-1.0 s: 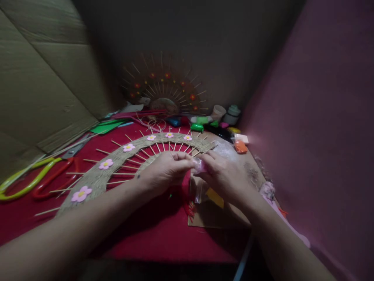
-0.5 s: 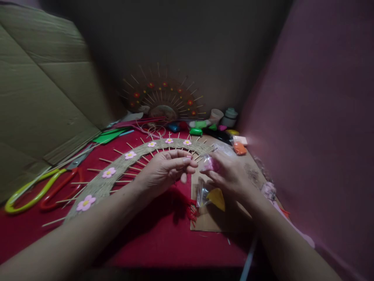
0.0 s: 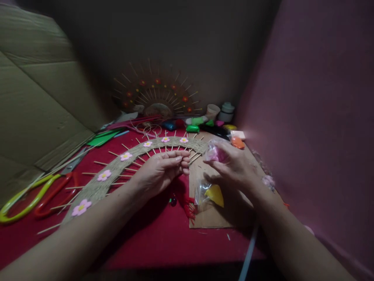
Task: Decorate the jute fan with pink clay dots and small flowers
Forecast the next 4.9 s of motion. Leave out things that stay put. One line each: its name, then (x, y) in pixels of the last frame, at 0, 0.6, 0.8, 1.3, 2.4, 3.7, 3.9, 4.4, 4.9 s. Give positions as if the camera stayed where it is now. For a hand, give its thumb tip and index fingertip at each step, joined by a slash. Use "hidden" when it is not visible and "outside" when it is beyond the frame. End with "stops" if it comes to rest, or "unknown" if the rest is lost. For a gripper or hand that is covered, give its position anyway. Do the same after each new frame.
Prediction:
small clear plastic bag of pink clay: (214, 154) (208, 161) (204, 164) (200, 169) (202, 166) (207, 164) (207, 164) stops
left hand: (184, 161)/(190, 156) (180, 151)/(180, 153) (192, 167)/(193, 165) (199, 176)/(202, 176) (184, 165)/(190, 159) (171, 149)/(172, 154) (168, 160)/(165, 166) (166, 168)/(162, 172) (164, 171)/(164, 173)
right hand: (207, 159)/(209, 154) (205, 166)/(207, 163) (201, 169)/(204, 166) (196, 176)/(196, 169) (203, 172)/(203, 171) (203, 169)/(207, 168) (203, 170)/(205, 168) (203, 170)/(203, 166) (202, 171)/(203, 169)

